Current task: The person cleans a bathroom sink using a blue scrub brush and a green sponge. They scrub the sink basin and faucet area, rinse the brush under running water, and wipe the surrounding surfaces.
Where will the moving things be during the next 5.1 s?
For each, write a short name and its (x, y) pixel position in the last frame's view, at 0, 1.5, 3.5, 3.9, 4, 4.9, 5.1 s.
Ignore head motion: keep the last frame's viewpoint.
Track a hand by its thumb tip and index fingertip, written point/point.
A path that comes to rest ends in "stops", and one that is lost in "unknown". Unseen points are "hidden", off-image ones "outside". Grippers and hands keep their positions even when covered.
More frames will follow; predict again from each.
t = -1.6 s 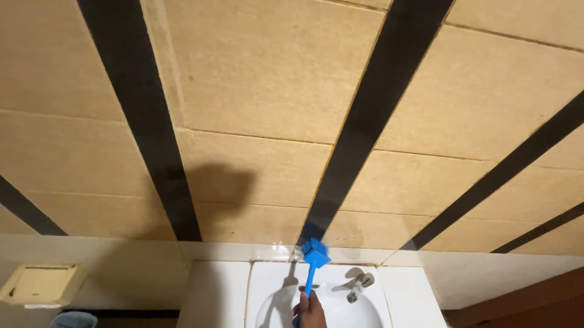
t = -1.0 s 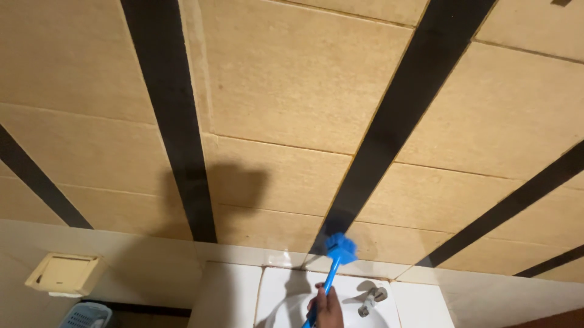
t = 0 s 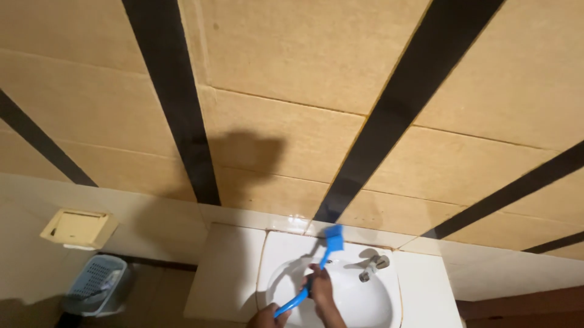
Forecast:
blue scrub brush: (316, 273) (261, 286) outside outside outside outside outside
left hand: (288, 313)/(279, 315) (223, 323)/(219, 312) outside outside outside outside outside
right hand: (316, 265)/(308, 266) (270, 274)/(267, 284) outside outside outside outside outside

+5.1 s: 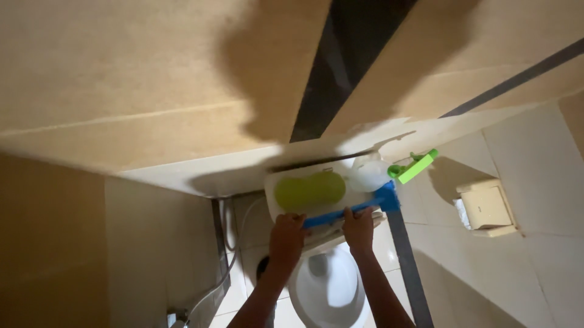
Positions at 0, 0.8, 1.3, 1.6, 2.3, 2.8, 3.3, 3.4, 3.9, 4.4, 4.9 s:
green sponge: (309, 191) (309, 191) (309, 191) (309, 191) (306, 191) (306, 192) (310, 194) (312, 199) (369, 271) outside outside
left hand: (308, 230)/(304, 216) (291, 229)/(288, 217) (292, 236)/(287, 216) (292, 236)/(288, 217) (294, 209)/(278, 183) (291, 207)/(292, 184) (293, 202)/(295, 184) (293, 209)/(298, 188) (341, 276)/(353, 249) outside outside
right hand: (346, 210)/(354, 212) (337, 214)/(341, 215) (338, 218)/(345, 213) (342, 219)/(345, 217) (332, 204)/(326, 173) (327, 199)/(320, 183) (331, 200)/(327, 182) (335, 206)/(331, 186) (389, 295)/(395, 263) outside outside

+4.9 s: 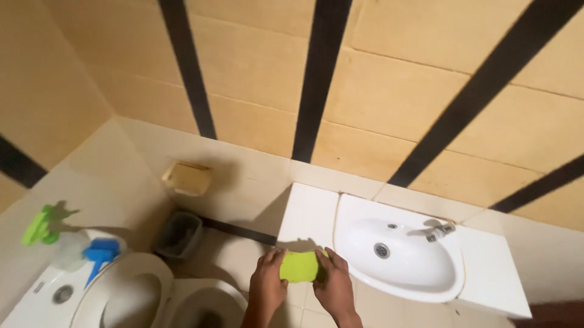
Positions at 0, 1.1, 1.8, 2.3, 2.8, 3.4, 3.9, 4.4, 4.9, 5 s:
green sponge: (299, 266) (309, 247) (311, 220) (312, 200) (309, 209) (325, 251) (325, 248) (329, 206) (329, 210) (329, 212)
left hand: (284, 282)/(283, 247) (304, 247)/(297, 226) (307, 219)/(302, 207) (310, 196)/(306, 185) (306, 205)/(305, 194) (319, 251)/(315, 238) (319, 246)/(317, 233) (326, 206)/(323, 195) stops
right hand: (318, 282)/(318, 249) (317, 263)/(316, 241) (321, 225)/(318, 212) (324, 207)/(320, 196) (317, 217)/(318, 204) (343, 262)/(335, 244) (340, 253)/(333, 240) (339, 211)/(336, 201) (342, 217)/(338, 205) (343, 221)/(338, 209)

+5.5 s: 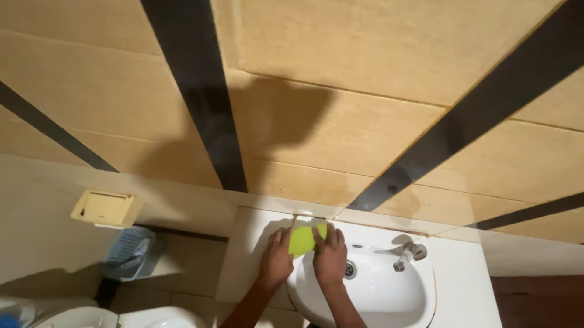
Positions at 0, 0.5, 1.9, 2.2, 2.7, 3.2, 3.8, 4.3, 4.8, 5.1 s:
green sponge: (303, 239) (320, 234) (327, 231) (333, 231) (351, 233) (348, 233) (325, 233) (310, 238) (297, 254) (295, 262)
left hand: (290, 257)/(289, 227) (299, 245)/(311, 222) (306, 240)/(316, 224) (312, 241)/(322, 224) (326, 241)/(337, 226) (327, 243)/(337, 226) (305, 243)/(315, 227) (287, 246)/(300, 232) (274, 259)/(290, 246) (272, 264)/(289, 251)
right hand: (320, 246)/(315, 228) (337, 246)/(334, 228) (344, 248)/(342, 228) (347, 244)/(347, 227) (367, 247)/(363, 230) (366, 245)/(363, 229) (339, 244)/(339, 228) (322, 253)/(323, 238) (300, 271)/(309, 255) (297, 278)/(307, 264)

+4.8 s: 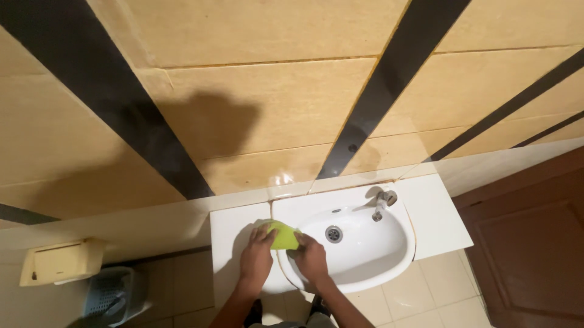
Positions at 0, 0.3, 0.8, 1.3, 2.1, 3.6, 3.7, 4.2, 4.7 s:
green sponge: (284, 236) (284, 244) (289, 268) (334, 283) (345, 280) (377, 272) (376, 270) (374, 269) (383, 257)
left hand: (263, 249)/(275, 231) (263, 254)/(275, 236) (271, 277)/(281, 258) (322, 296)/(323, 275) (333, 293)/(333, 271) (351, 276)/(364, 263) (355, 272)/(364, 261) (354, 275)/(362, 265) (364, 267)/(371, 254)
right hand: (291, 250)/(295, 233) (290, 258)/(296, 242) (305, 281)/(302, 264) (356, 295)/(346, 279) (364, 291)/(356, 272) (393, 286)/(390, 270) (392, 285)/(389, 268) (394, 286)/(387, 265) (399, 266)/(394, 248)

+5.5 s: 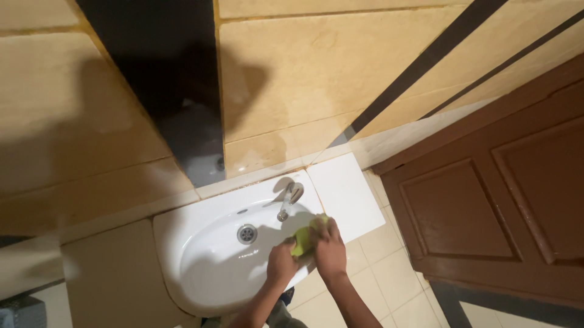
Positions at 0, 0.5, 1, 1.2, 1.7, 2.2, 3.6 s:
green sponge: (306, 238) (307, 224) (306, 219) (310, 226) (314, 220) (337, 210) (340, 210)
left hand: (294, 254)/(296, 241) (300, 241)/(297, 220) (296, 234)/(297, 214) (304, 241)/(298, 222) (308, 238)/(303, 220) (319, 222)/(326, 207) (320, 218)/(324, 206)
right hand: (322, 246)/(312, 229) (327, 229)/(314, 213) (329, 226)/(319, 211) (328, 230)/(318, 215) (331, 225)/(324, 206) (355, 210)/(354, 202) (357, 226)/(352, 206)

